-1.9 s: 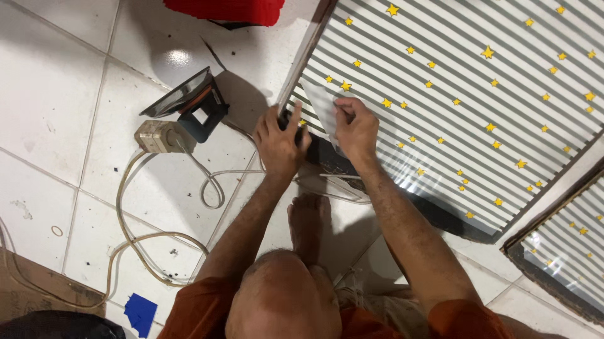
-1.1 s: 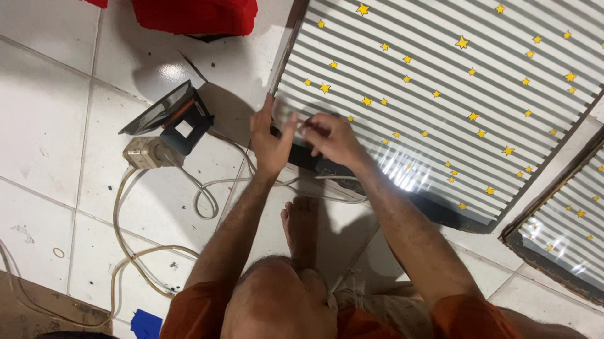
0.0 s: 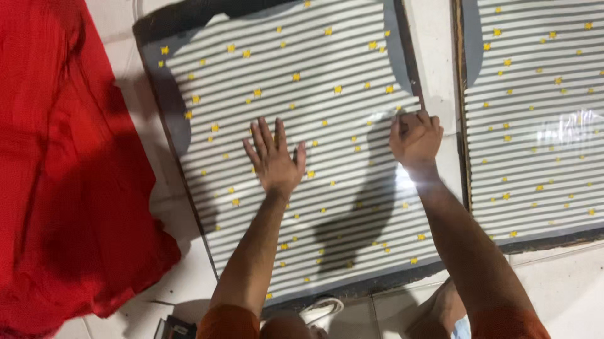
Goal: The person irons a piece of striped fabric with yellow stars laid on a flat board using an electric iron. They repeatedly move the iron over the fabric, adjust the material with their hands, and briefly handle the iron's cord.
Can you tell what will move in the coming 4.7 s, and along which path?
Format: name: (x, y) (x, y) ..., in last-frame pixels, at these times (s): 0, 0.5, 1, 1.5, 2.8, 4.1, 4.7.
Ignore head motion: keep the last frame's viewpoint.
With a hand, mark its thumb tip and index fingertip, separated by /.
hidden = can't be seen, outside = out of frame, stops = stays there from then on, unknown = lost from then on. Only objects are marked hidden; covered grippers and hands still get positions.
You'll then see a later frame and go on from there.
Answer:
clear transfer film with yellow stars: (293, 151) (308, 133) (313, 124) (315, 109) (323, 136) (314, 159) (293, 115)
left hand: (303, 143)/(278, 120) (305, 139)/(280, 113) (290, 39)/(281, 35) (311, 3)/outside (307, 3)/outside (235, 42)/outside (193, 119)/(169, 109)
right hand: (397, 122)/(398, 121) (378, 3)/outside (381, 1)/(377, 3) (365, 29)/(356, 19) (346, 86)/(342, 89) (329, 141)/(325, 141) (264, 58)/(259, 8)

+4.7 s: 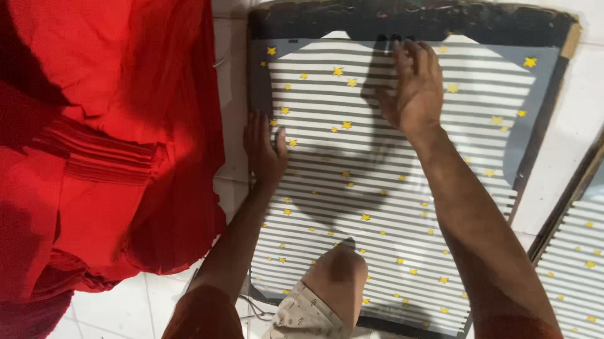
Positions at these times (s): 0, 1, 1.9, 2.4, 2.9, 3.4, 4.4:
clear transfer film with yellow stars: (382, 174) (373, 164) (370, 165) (363, 158) (365, 157) (379, 161) (383, 166)
left hand: (283, 130)/(263, 114) (278, 133)/(265, 114) (274, 132)/(264, 114) (274, 130)/(262, 113) (265, 80)/(246, 59) (335, 66)/(329, 40) (333, 68)/(350, 47)
right hand: (376, 92)/(397, 43) (361, 79)/(359, 62) (361, 58)/(357, 56) (336, 92)/(332, 64) (343, 89)/(354, 59) (373, 59)/(376, 50) (373, 51)/(367, 30)

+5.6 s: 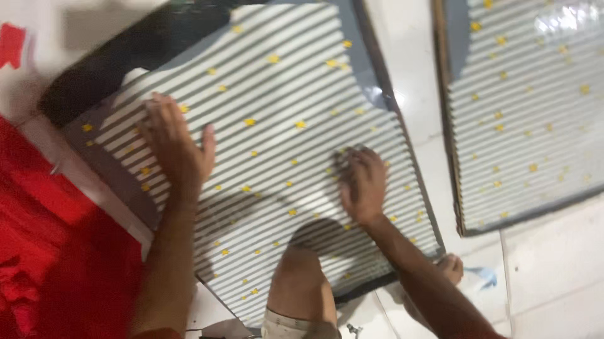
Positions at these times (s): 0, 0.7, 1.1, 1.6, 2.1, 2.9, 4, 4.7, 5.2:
clear transfer film with yellow stars: (264, 155) (264, 155) (264, 155) (283, 173) (262, 172) (287, 214) (312, 268) stops
electric iron: outside outside outside outside outside outside outside (311, 323) (404, 253)
left hand: (209, 125)/(170, 97) (335, 184)/(321, 155) (323, 178)/(315, 155) (327, 171)/(317, 158) (398, 240)/(390, 236) (405, 263)/(415, 247) outside outside (351, 284)/(328, 273)
right hand: (341, 180)/(347, 159) (431, 259)/(449, 253) (431, 256)/(445, 254) (434, 267)/(438, 267) (426, 273)/(428, 266) (428, 251)/(424, 239) unknown

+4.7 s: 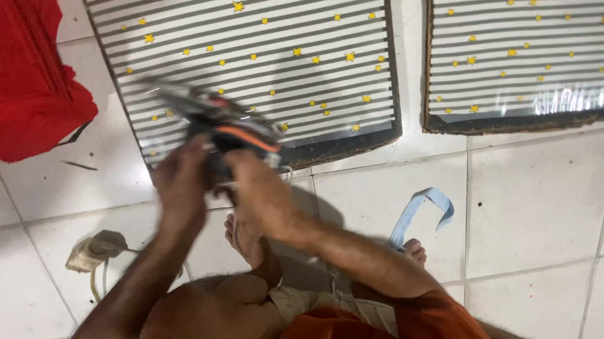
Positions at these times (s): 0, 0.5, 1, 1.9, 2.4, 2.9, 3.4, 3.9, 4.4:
electric iron: (219, 127) (352, 89) (379, 66) (367, 65) (373, 58) (382, 37) (373, 71) (373, 60) (312, 102)
left hand: (202, 144)/(209, 163) (282, 116)/(257, 78) (284, 121)/(259, 82) (283, 122)/(259, 83) (286, 120)/(258, 81) (286, 120)/(258, 80) (283, 123)/(258, 83) (282, 122)/(257, 82) (278, 122)/(251, 83)
right hand: (224, 189)/(232, 150) (349, 85)/(363, 65) (388, 54)/(401, 38) (369, 57)/(385, 40) (380, 45)/(395, 25) (387, 17)/(400, 1) (377, 66)/(392, 45) (374, 52)/(390, 33) (309, 105)/(314, 83)

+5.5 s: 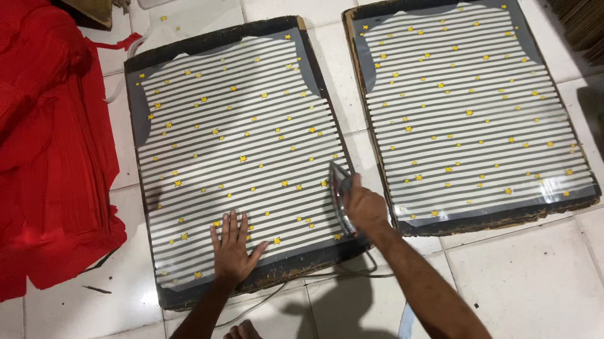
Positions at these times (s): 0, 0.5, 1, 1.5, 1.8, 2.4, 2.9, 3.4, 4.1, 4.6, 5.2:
electric iron: (345, 198) (298, 209) (341, 183) (302, 202) (347, 185) (271, 210) (295, 200) (221, 225) (230, 222) (185, 235) (169, 246)
left hand: (265, 243)/(243, 213) (267, 241)/(244, 213) (269, 239)/(246, 212) (269, 239)/(246, 212) (268, 239)/(246, 213) (254, 235)/(235, 215) (245, 235)/(232, 215) (191, 253)/(174, 238) (191, 256)/(175, 240) (180, 262)/(161, 249) (168, 270)/(148, 258)
right hand: (342, 189)/(350, 185) (290, 204)/(291, 201) (336, 181)/(347, 163) (300, 206)/(304, 187) (343, 180)/(351, 165) (264, 209)/(267, 194) (293, 198)/(298, 185) (216, 231)/(217, 216) (228, 226)/(230, 211) (179, 246)/(181, 233) (161, 255)/(162, 240)

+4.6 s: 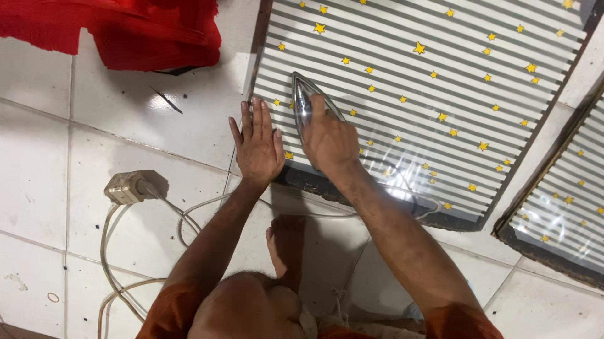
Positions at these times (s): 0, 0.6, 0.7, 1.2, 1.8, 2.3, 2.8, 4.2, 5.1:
electric iron: (316, 115) (286, 113) (274, 110) (286, 126) (256, 133) (260, 131) (304, 122) (283, 35) (299, 1)
left hand: (278, 131)/(265, 104) (260, 131)/(245, 105) (248, 129)/(232, 105) (240, 143)/(225, 121) (244, 146)/(224, 127) (246, 146)/(226, 127) (244, 146)/(224, 127) (278, 95)/(258, 67) (289, 84)/(274, 48)
right hand: (305, 125)/(311, 108) (274, 119)/(280, 99) (264, 121)/(268, 98) (277, 138)/(281, 119) (252, 148)/(251, 124) (256, 143)/(254, 119) (298, 129)/(304, 104) (279, 51)/(285, 33) (287, 2)/outside

